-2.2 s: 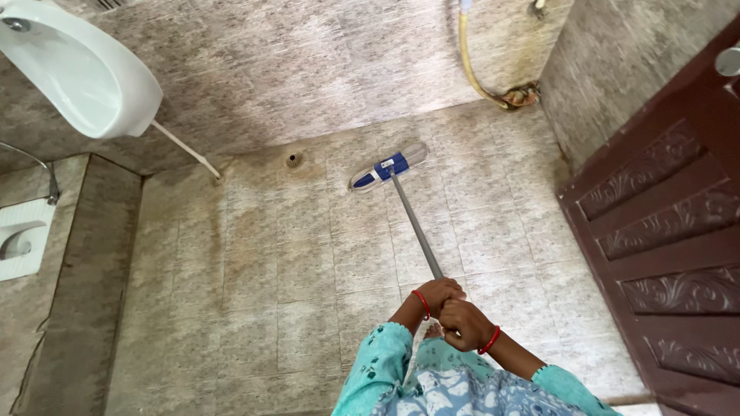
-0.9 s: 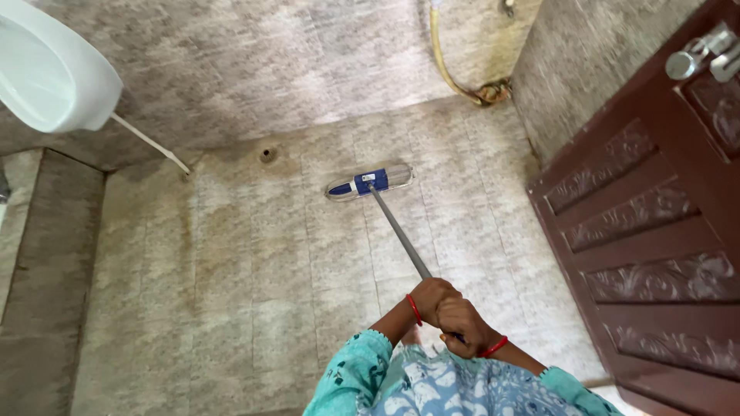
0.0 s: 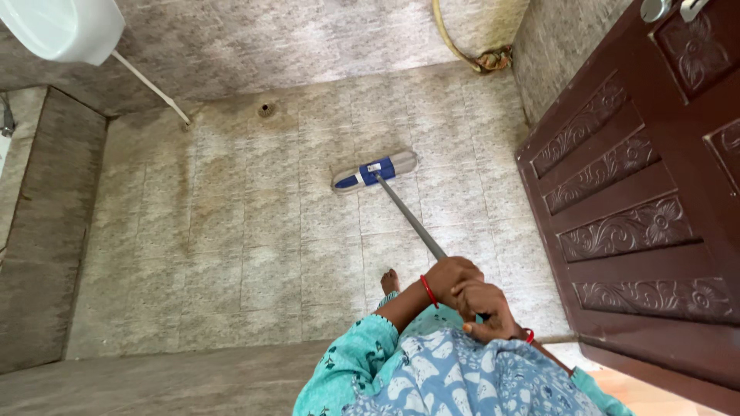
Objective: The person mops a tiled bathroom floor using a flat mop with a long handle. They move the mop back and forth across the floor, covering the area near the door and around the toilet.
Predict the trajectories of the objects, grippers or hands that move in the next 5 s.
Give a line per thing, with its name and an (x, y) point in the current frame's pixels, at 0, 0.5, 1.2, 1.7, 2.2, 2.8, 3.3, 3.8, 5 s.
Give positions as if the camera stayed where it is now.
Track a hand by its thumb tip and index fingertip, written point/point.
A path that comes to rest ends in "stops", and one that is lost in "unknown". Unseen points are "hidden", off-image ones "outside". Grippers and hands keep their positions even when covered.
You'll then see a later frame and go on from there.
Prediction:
blue flat mop with long grey handle: (379, 179) (364, 141) (358, 141) (374, 173) (354, 128) (361, 134) (368, 158) (346, 116) (348, 132)
left hand: (471, 304)/(475, 287) (442, 267)/(446, 260) (436, 262)/(438, 255) (458, 296)/(471, 282) (433, 246)/(433, 236) (439, 248)/(434, 240) (446, 287)/(457, 275) (417, 231)/(416, 223) (426, 253)/(420, 243)
right hand: (465, 324)/(477, 323) (430, 274)/(454, 273) (419, 275)/(438, 274) (447, 300)/(473, 303) (416, 245)/(436, 247) (420, 264)/(438, 264) (431, 298)/(460, 293) (399, 240)/(415, 239) (405, 261)/(423, 259)

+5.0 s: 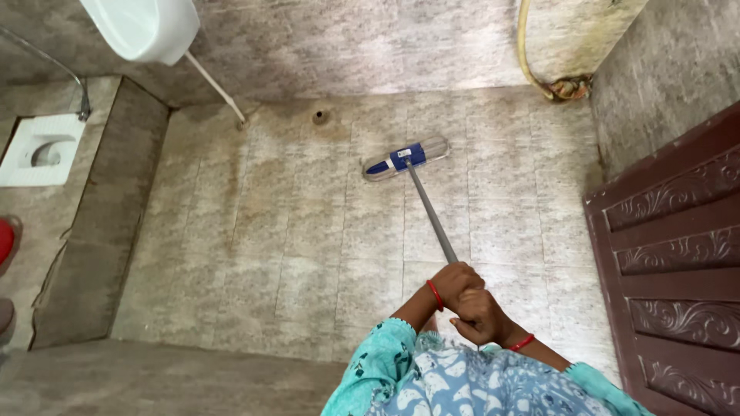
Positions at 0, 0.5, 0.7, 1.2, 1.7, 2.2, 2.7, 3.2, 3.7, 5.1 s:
blue flat mop with long grey handle: (409, 165) (406, 156) (412, 185) (422, 219) (416, 147) (420, 188) (419, 200) (406, 140) (418, 196) (423, 184)
left hand: (473, 304)/(469, 292) (462, 283)/(463, 276) (475, 297)/(475, 291) (489, 338)/(484, 319) (458, 275)/(461, 259) (484, 318)/(482, 297) (489, 326)/(486, 313) (452, 275)/(456, 265) (498, 326)/(496, 315) (477, 318)/(478, 309)
right hand: (455, 318)/(476, 321) (443, 303)/(462, 307) (450, 321)/(474, 324) (469, 371)/(484, 368) (444, 293)/(456, 290) (473, 343)/(487, 337) (475, 357)/(494, 355) (444, 295)/(450, 293) (491, 361)/(508, 357) (467, 351)/(483, 348)

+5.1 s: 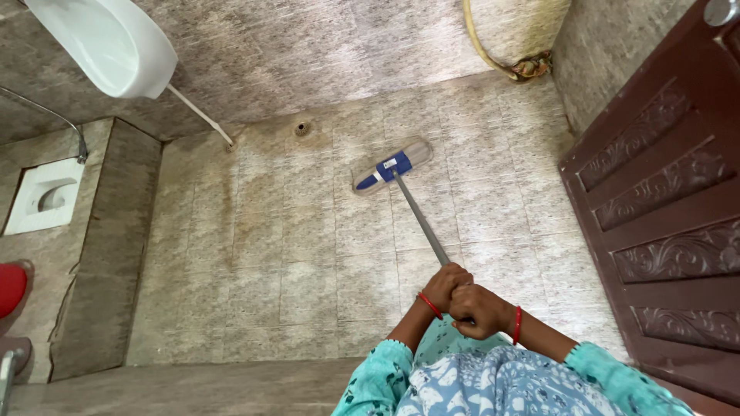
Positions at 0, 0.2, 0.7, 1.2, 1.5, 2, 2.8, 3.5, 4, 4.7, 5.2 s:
blue flat mop with long grey handle: (397, 174) (405, 198) (404, 173) (391, 142) (390, 160) (402, 189) (387, 147) (399, 191) (380, 134) (396, 194) (401, 193)
left hand: (468, 295)/(467, 287) (484, 318)/(482, 301) (473, 296)/(471, 289) (447, 272)/(442, 266) (459, 285)/(456, 277) (483, 312)/(482, 300) (441, 268)/(439, 263) (473, 319)/(473, 303) (442, 254)/(444, 238) (488, 321)/(483, 305) (490, 320)/(492, 303)
right hand: (459, 325)/(473, 319) (477, 353)/(493, 341) (459, 324)/(476, 318) (434, 297)/(438, 298) (447, 309)/(459, 307) (464, 334)/(481, 332) (434, 289)/(442, 288) (457, 344)/(470, 338) (432, 268)/(437, 264) (473, 337)/(491, 335) (475, 339)/(488, 336)

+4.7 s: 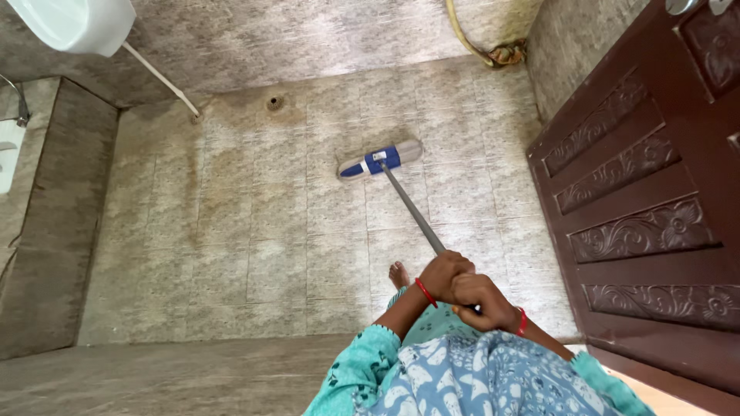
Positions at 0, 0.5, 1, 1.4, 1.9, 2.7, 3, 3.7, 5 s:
blue flat mop with long grey handle: (385, 168) (390, 166) (376, 122) (382, 161) (383, 173) (373, 142) (383, 172) (367, 119) (378, 146)
left hand: (471, 295)/(466, 279) (472, 294)/(475, 277) (430, 252)/(427, 243) (459, 285)/(455, 271) (476, 310)/(477, 291) (445, 271)/(442, 262) (474, 293)/(474, 276) (442, 250)/(440, 237) (458, 274)/(456, 266)
right hand: (458, 307)/(476, 305) (462, 308)/(474, 306) (422, 264)/(428, 262) (451, 300)/(463, 295) (463, 317)/(476, 312) (433, 287)/(441, 285) (467, 315)/(475, 308) (426, 250)/(438, 244) (447, 285)/(468, 288)

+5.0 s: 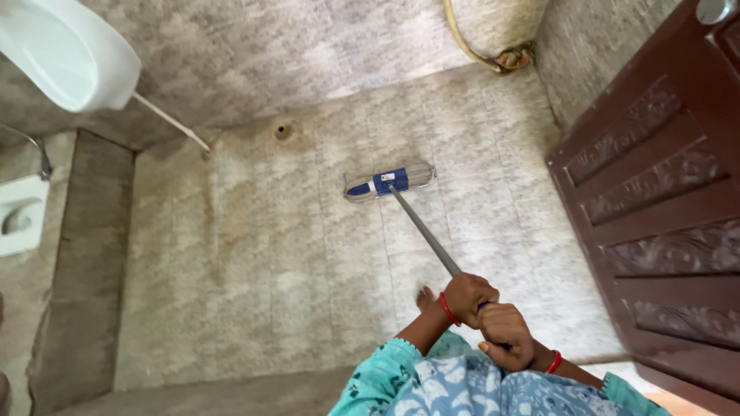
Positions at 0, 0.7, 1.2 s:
blue flat mop with long grey handle: (393, 190) (391, 172) (413, 232)
left hand: (489, 315)/(486, 307) (463, 292)/(458, 282) (503, 361)/(502, 346)
right hand: (482, 342)/(504, 342) (452, 315)/(472, 315) (500, 391)/(527, 387)

